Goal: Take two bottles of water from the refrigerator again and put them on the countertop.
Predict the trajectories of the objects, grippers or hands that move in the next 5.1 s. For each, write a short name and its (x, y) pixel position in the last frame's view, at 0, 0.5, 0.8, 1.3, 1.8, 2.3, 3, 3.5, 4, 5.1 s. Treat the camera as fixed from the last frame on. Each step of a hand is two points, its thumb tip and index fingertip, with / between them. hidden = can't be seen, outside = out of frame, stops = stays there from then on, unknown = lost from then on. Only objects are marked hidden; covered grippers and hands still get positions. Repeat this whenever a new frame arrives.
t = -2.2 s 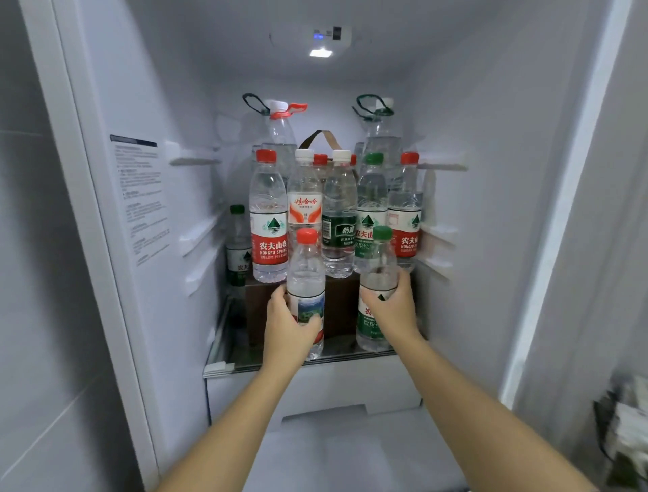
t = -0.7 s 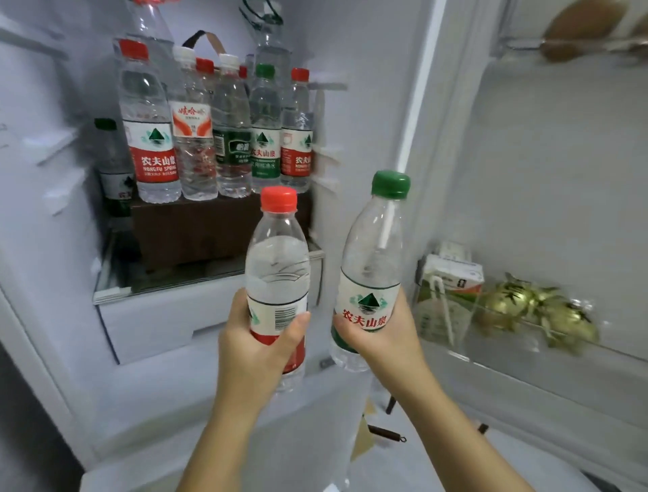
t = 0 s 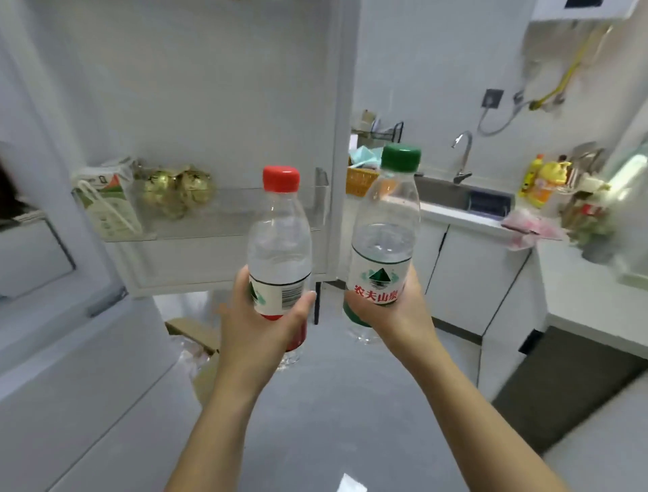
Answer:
red-capped Nongfu Spring water bottle: (280, 264) (456, 237) (510, 226) (582, 239) outside outside (634, 268) (644, 275) outside outside
green-capped Nongfu Spring water bottle: (382, 246) (522, 244) (573, 238) outside outside outside outside outside outside outside
left hand: (310, 300)/(285, 279) (474, 266)/(458, 240) (519, 251)/(506, 232) (591, 262)/(580, 242) outside outside/(643, 258) (638, 288)/(626, 272) (642, 296)/(633, 284) (645, 296)/(628, 285) outside
right hand: (342, 294)/(366, 263) (482, 276)/(505, 256) (532, 262)/(562, 245) (611, 276)/(642, 272) outside outside outside outside outside outside

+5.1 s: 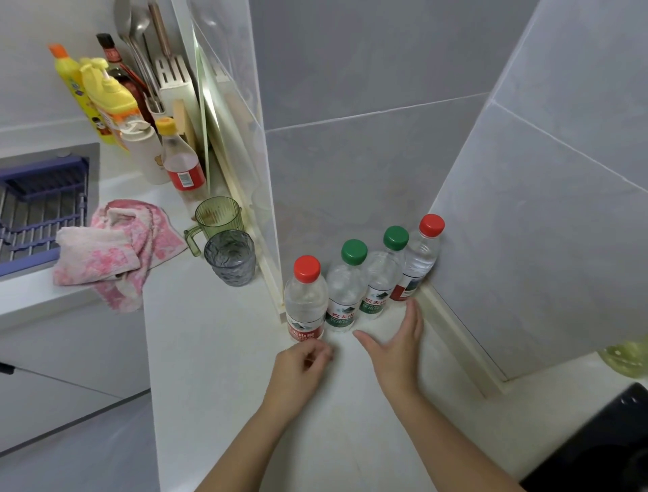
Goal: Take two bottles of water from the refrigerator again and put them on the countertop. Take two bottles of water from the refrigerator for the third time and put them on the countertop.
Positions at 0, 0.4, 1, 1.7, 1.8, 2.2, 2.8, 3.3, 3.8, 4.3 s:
left hand: (325, 352)/(332, 357) (327, 346)/(335, 323) (330, 348)/(342, 325) (322, 374)/(329, 345) (310, 395)/(313, 360) outside unknown
right hand: (354, 332)/(404, 299) (361, 314)/(413, 290) (391, 309)/(419, 294) (372, 362)/(392, 327) (364, 387)/(382, 342) outside/(341, 475) unknown

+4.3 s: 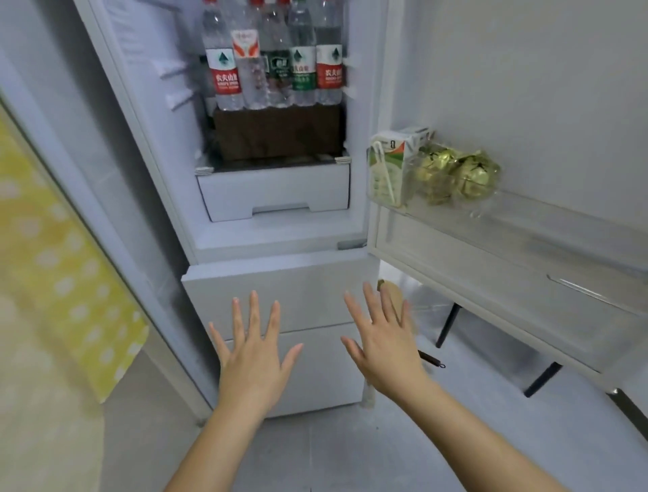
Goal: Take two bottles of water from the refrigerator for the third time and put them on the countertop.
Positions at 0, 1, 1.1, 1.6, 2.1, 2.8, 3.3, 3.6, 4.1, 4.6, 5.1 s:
red-capped Nongfu Spring water bottle: (222, 57) (222, 57) (220, 51) (222, 57) (285, 109) (284, 114) stops
left hand: (299, 342)/(269, 298) (233, 100)/(212, 82) (234, 90)/(213, 74) (243, 94)/(228, 86) (292, 146)/(280, 131) (212, 78)/(209, 86) (215, 75)/(209, 67) (215, 73)/(211, 67) (209, 73)/(206, 60) (189, 60)/(187, 53) (220, 36)/(215, 40)
right hand: (343, 345)/(350, 297) (266, 132)/(268, 105) (270, 136)/(269, 109) (253, 82)/(267, 66) (273, 67)/(279, 69) (274, 78)/(275, 82) (277, 80)/(280, 89) (277, 80)/(282, 88) (278, 79)/(281, 89) (274, 76)/(275, 83) (273, 76)/(275, 81)

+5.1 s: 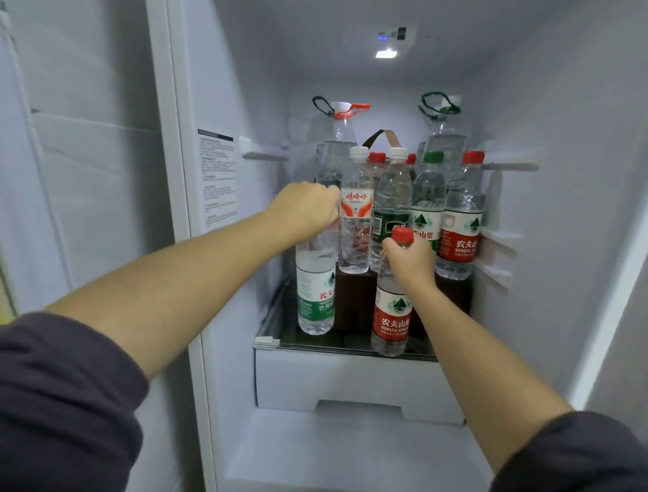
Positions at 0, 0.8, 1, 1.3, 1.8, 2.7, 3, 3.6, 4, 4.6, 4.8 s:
red-capped Nongfu Spring water bottle: (394, 293) (392, 291) (394, 293) (396, 294) (403, 297) outside hidden hidden hidden hidden hidden
green-capped Nongfu Spring water bottle: (316, 266) (316, 277) (314, 280) (313, 283) (316, 278) outside hidden hidden hidden hidden hidden
left hand: (332, 199)/(325, 202) (357, 282)/(326, 246) (356, 294)/(331, 267) (356, 302)/(335, 280) (355, 318)/(338, 294) outside unknown
right hand: (387, 243)/(390, 251) (378, 260)/(393, 251) (372, 288)/(397, 272) (371, 303)/(392, 285) (378, 323)/(394, 300) outside unknown

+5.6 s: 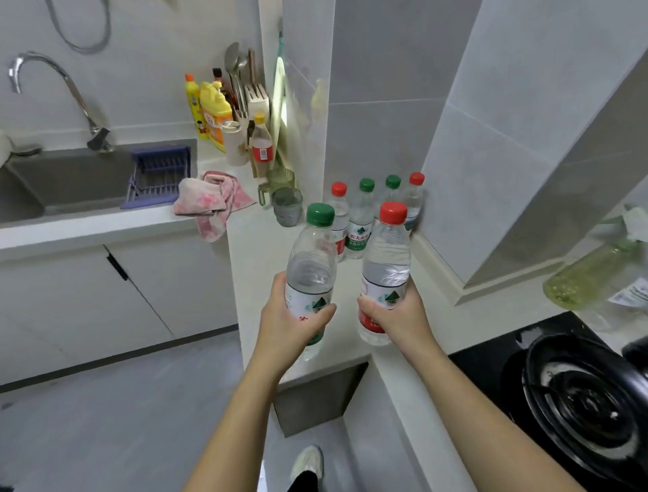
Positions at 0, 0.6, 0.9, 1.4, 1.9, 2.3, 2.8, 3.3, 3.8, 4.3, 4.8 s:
red-capped Nongfu Spring water bottle: (385, 274) (369, 254) (373, 259) (395, 245) (420, 234) (425, 228) stops
green-capped Nongfu Spring water bottle: (311, 279) (321, 251) (323, 263) (351, 252) (383, 239) (391, 235) (396, 232) stops
left hand: (332, 308)/(308, 281) (334, 280)/(319, 260) (335, 292)/(322, 266) (358, 281)/(346, 264) (386, 269)/(372, 244) (390, 264)/(371, 254) (394, 261)/(375, 255) (396, 260)/(376, 253) (354, 257)/(362, 248) (354, 263)/(361, 252) (333, 303)/(320, 266)
right hand: (360, 302)/(379, 274) (352, 284)/(367, 268) (354, 288)/(369, 275) (370, 267)/(390, 264) (395, 255)/(420, 249) (401, 252)/(430, 250) (406, 261)/(423, 251) (407, 264)/(423, 251) (385, 265)/(420, 250) (386, 267)/(423, 252) (368, 307)/(395, 269)

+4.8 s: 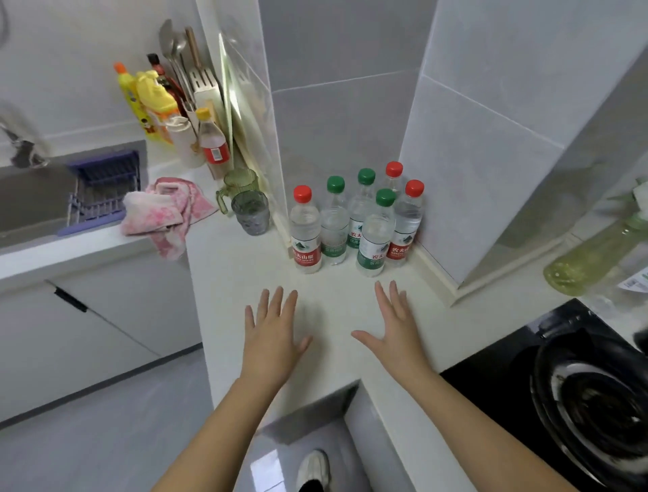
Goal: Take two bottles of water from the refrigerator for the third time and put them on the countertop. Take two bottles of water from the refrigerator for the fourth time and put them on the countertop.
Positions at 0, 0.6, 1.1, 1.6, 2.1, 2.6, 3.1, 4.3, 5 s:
left hand: (310, 330)/(291, 287) outside unknown
right hand: (351, 329)/(378, 280) outside/(202, 409) unknown

